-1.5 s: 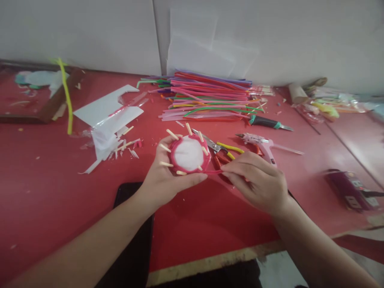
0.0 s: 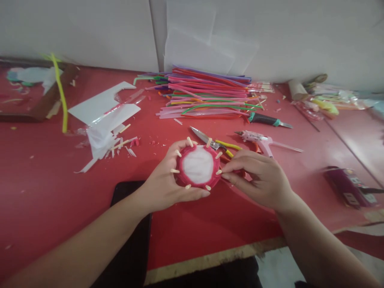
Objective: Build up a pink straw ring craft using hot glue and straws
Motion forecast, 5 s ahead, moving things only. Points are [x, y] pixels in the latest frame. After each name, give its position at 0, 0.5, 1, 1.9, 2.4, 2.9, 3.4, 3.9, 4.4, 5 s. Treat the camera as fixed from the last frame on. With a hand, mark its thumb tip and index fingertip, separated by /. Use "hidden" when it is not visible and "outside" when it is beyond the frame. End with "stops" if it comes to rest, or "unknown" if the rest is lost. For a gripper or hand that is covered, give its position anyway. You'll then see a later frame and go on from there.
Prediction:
pink ring craft with white base and wooden sticks: [198, 166] [202, 172] [203, 176] [211, 190] [221, 186] [217, 147] [216, 148] [212, 147] [210, 147] [220, 140]
left hand: [211, 194]/[194, 146] [212, 199]/[200, 153] [209, 206]/[208, 169] [203, 232]/[217, 159] [207, 214]/[219, 154] [203, 170]/[202, 160] [206, 176]/[195, 163] [202, 170]/[191, 163] [201, 164]/[194, 161] [192, 154]/[190, 154]
right hand: [225, 172]/[222, 176] [224, 176]/[224, 177] [224, 183]/[228, 182] [235, 200]/[226, 194] [250, 194]/[239, 193] [229, 169]/[218, 163] [231, 170]/[210, 170] [225, 168]/[209, 168] [224, 168]/[209, 167] [230, 162]/[223, 159]

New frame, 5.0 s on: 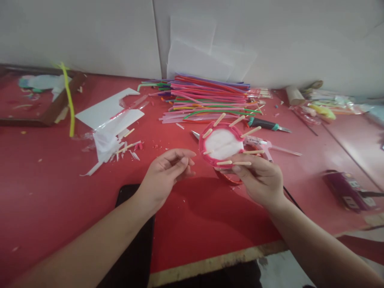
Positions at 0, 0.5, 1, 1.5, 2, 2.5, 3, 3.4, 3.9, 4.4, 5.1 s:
pink ring craft with white base and wooden sticks: [221, 144] [235, 133] [239, 132] [234, 134] [227, 137] [205, 153] [202, 157] [201, 158] [202, 156] [203, 153] [253, 120]
left hand: [195, 157]/[192, 158] [175, 142]/[179, 152] [190, 157]/[185, 157] [170, 151]/[171, 166] [193, 158]/[191, 154] [206, 168]/[211, 164] [206, 172]/[205, 166] [206, 175]/[199, 171] [208, 173]/[195, 163] [203, 165]/[197, 166] [168, 145]/[161, 123]
right hand: [232, 165]/[225, 162] [246, 153]/[246, 148] [253, 152]/[252, 145] [248, 155]/[249, 149] [240, 152]/[237, 146] [223, 166]/[218, 160] [219, 169]/[214, 164] [218, 168]/[213, 163] [218, 169]/[215, 163] [219, 166]/[218, 161] [260, 135]/[260, 133]

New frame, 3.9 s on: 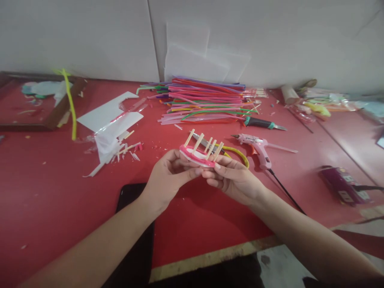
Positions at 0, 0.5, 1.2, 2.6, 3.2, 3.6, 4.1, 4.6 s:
pink ring craft with white base and wooden sticks: [199, 155] [201, 152] [247, 120] [202, 164] [194, 153] [192, 150] [182, 144] [178, 143]
pink hot glue gun: [256, 145] [256, 145] [256, 145] [256, 145] [256, 145] [256, 145] [256, 144] [302, 130]
left hand: [205, 171]/[192, 161] [200, 163]/[195, 164] [166, 145]/[160, 125] [208, 189]/[201, 145] [205, 173]/[188, 133] [204, 171]/[185, 133] [196, 162]/[175, 129] [193, 160]/[169, 129]
right hand: [214, 166]/[212, 161] [215, 164]/[214, 159] [254, 133]/[255, 131] [219, 175]/[211, 169] [221, 171]/[217, 167] [221, 172]/[215, 172] [257, 155]/[266, 159] [274, 142]/[273, 140]

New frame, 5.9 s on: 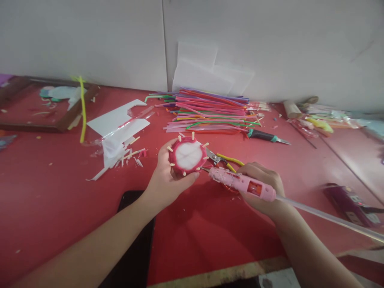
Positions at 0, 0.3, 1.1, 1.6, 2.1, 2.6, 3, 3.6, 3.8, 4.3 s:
pink ring craft with white base and wooden sticks: [188, 155] [188, 155] [189, 155] [190, 155] [190, 155] [196, 160] [200, 162] [198, 162] [198, 163] [200, 167]
pink hot glue gun: [243, 184] [242, 183] [252, 180] [261, 171] [260, 152] [260, 157] stops
left hand: [200, 172]/[179, 143] [201, 173]/[179, 142] [202, 173]/[182, 145] [202, 173]/[184, 144] [201, 173]/[183, 145] [206, 177]/[191, 144] [208, 181]/[195, 146] [207, 180]/[191, 148] [208, 182]/[191, 150] [209, 189]/[195, 156]
right hand: [241, 180]/[239, 182] [241, 180]/[238, 182] [245, 177]/[245, 180] [248, 171]/[249, 172] [264, 164]/[272, 171] [218, 185]/[217, 181] [211, 183]/[209, 189] [217, 182]/[218, 179] [220, 180]/[218, 181] [220, 180]/[221, 183]

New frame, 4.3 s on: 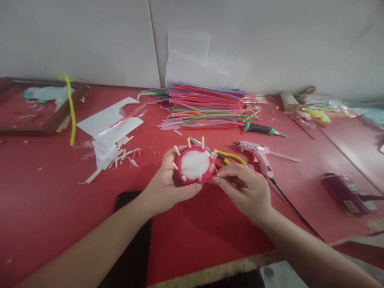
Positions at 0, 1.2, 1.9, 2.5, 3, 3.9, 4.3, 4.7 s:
pink ring craft with white base and wooden sticks: [196, 165] [201, 176] [200, 171] [198, 174] stops
left hand: [205, 186]/[190, 153] [204, 204]/[206, 157] [211, 199]/[184, 137] [205, 195]/[178, 147] [206, 190]/[176, 145] [208, 194]/[189, 154] [209, 196]/[195, 157] [208, 194]/[195, 157]
right hand: [216, 177]/[217, 180] [216, 193]/[216, 187] [213, 188]/[213, 184] [213, 191]/[211, 187] [209, 192]/[208, 187] [209, 191]/[207, 188] [209, 193]/[206, 192] [208, 192]/[204, 189]

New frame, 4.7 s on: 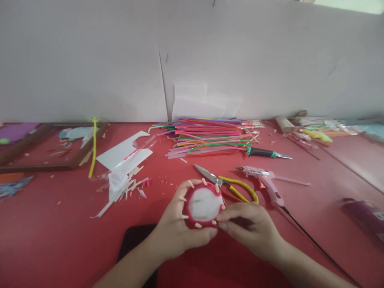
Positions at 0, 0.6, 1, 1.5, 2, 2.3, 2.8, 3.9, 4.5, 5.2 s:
pink ring craft with white base and wooden sticks: [204, 206] [194, 194] [179, 180] [172, 177] [174, 177] [175, 178] [175, 178] [193, 191] [207, 208] [210, 198]
scissors with red and yellow handles: [218, 181] [218, 181] [219, 182] [228, 188] [219, 195] [220, 196] [222, 197] [219, 185] stops
left hand: [218, 228]/[202, 186] [210, 211]/[190, 178] [191, 187]/[171, 168] [184, 183]/[167, 166] [183, 185]/[169, 167] [182, 185]/[170, 172] [184, 187]/[170, 169] [203, 208]/[184, 172] [220, 242]/[211, 193] [201, 200]/[200, 187]
right hand: [218, 224]/[214, 222] [230, 199]/[226, 191] [242, 203]/[231, 190] [234, 202]/[238, 201] [233, 205]/[226, 197] [229, 203]/[230, 198] [228, 204]/[235, 205] [228, 207]/[230, 205] [219, 231]/[220, 207] [229, 214]/[224, 210]

